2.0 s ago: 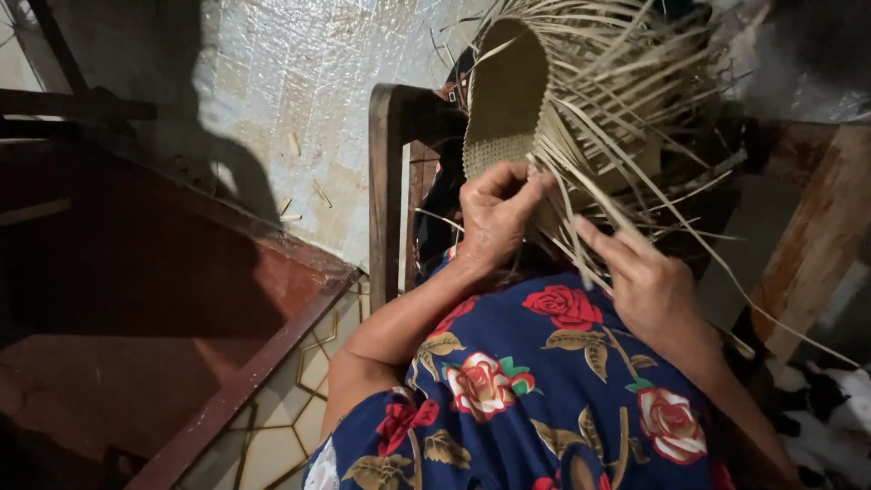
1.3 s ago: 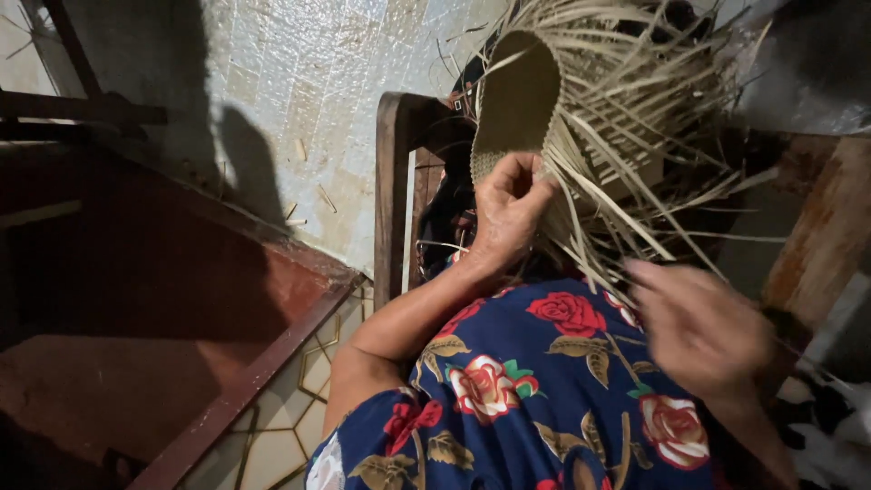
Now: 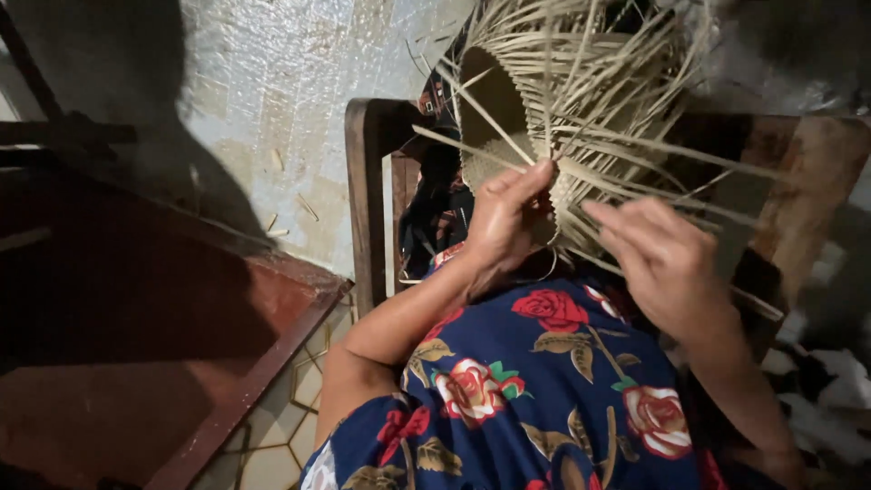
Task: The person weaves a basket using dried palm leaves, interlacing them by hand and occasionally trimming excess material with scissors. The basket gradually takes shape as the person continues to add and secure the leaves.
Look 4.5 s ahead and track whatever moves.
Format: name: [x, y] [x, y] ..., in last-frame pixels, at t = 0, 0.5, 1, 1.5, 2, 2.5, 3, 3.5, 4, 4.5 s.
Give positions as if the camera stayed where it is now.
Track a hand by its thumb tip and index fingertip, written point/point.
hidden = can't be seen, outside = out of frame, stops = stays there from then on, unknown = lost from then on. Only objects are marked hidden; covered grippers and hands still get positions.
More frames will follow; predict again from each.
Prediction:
left hand: [549, 166]/[542, 186] [541, 175]/[540, 200] [545, 183]/[543, 192] [549, 188]/[549, 196] [550, 191]/[548, 200] [558, 186]/[549, 204] [534, 201]/[541, 188] [533, 245]/[533, 236] [544, 209]/[542, 203] [550, 201]/[542, 192]
right hand: [607, 233]/[587, 205] [601, 222]/[567, 193] [600, 221]/[568, 200] [601, 233]/[566, 209] [577, 224]/[551, 204] [575, 214]/[569, 210] [573, 217]/[574, 212] [582, 216]/[573, 211] [569, 217]/[563, 212] [563, 215]/[557, 213]

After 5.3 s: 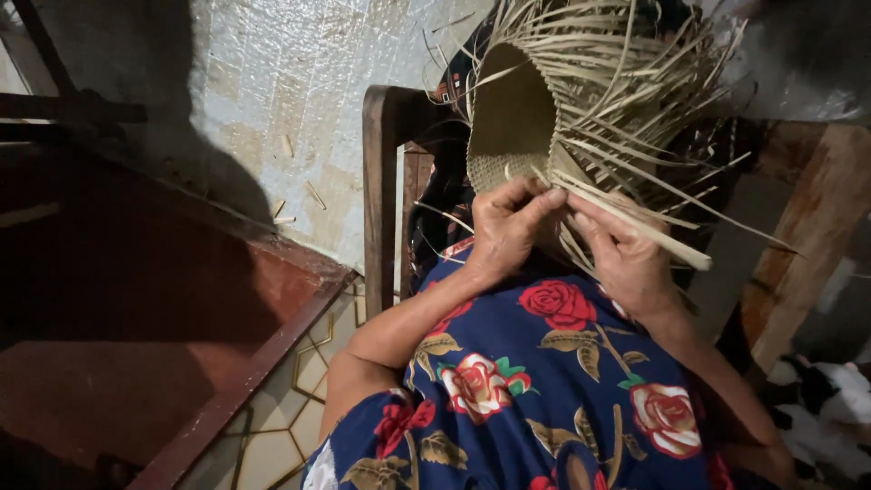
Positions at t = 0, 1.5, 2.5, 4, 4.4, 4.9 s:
left hand: [559, 191]/[550, 195] [547, 167]/[515, 200] [555, 178]/[549, 200] [530, 182]/[540, 179] [552, 217]/[550, 218] [551, 253]/[560, 237]
right hand: [576, 210]/[561, 193] [604, 228]/[572, 201] [581, 216]/[568, 204] [582, 216]/[581, 212] [596, 218]/[591, 214] [598, 221]/[592, 215]

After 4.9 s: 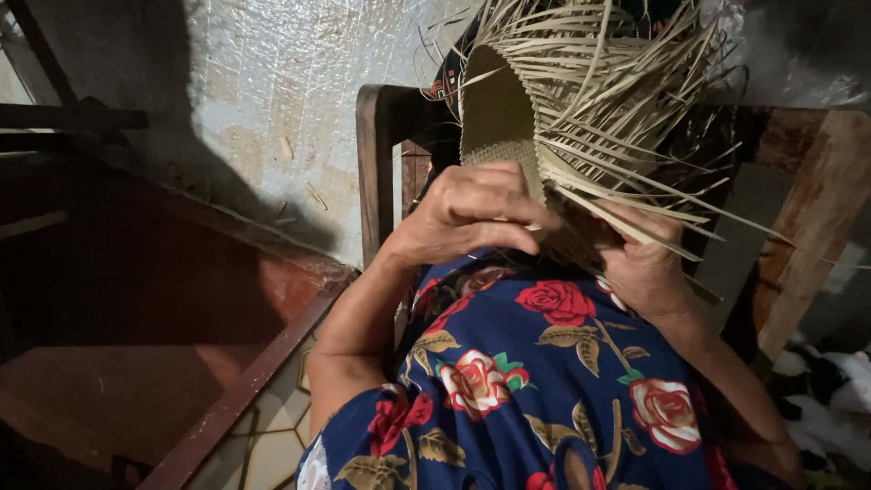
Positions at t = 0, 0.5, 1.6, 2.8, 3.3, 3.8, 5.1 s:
left hand: [541, 249]/[549, 233] [547, 212]/[540, 201] [550, 194]/[544, 189] [551, 187]/[551, 186] [558, 190]/[549, 180] [508, 169]/[494, 162] [554, 173]/[545, 173]
right hand: [592, 215]/[585, 209] [581, 209]/[579, 205] [573, 208]/[574, 203] [582, 199]/[582, 215] [573, 204]/[565, 200] [580, 202]/[559, 194] [563, 266]/[549, 246]

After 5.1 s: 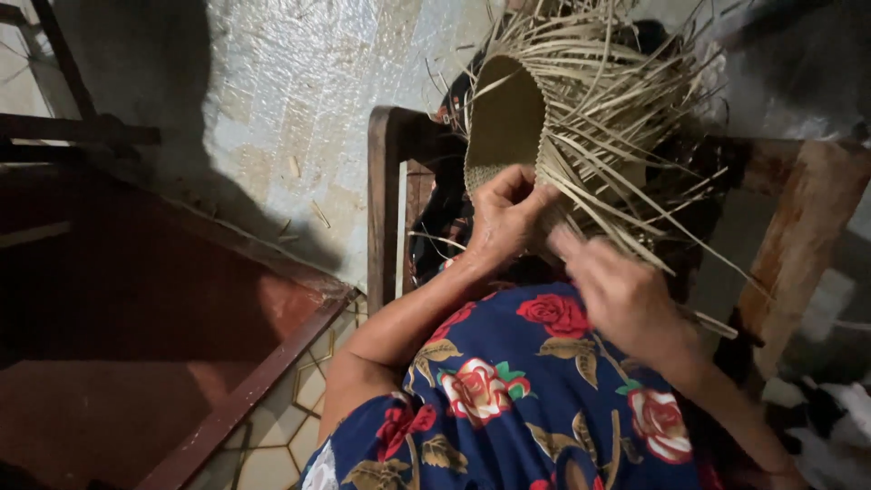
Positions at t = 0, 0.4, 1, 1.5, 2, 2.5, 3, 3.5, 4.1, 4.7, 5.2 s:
left hand: [554, 187]/[546, 187] [553, 168]/[550, 159] [544, 165]/[535, 189] [545, 177]/[537, 200] [544, 178]/[537, 202] [545, 179]/[539, 201] [549, 186]/[537, 211] [558, 189]/[547, 208] [567, 181]/[562, 199] [559, 203]/[556, 184] [562, 204]/[565, 194]
right hand: [563, 270]/[549, 251] [564, 247]/[558, 235] [593, 227]/[570, 200] [590, 227]/[561, 203] [591, 229]/[560, 207] [592, 230]/[561, 208] [585, 229]/[559, 208] [583, 226]/[570, 203] [588, 215]/[580, 194] [586, 217]/[577, 204] [587, 218]/[579, 205]

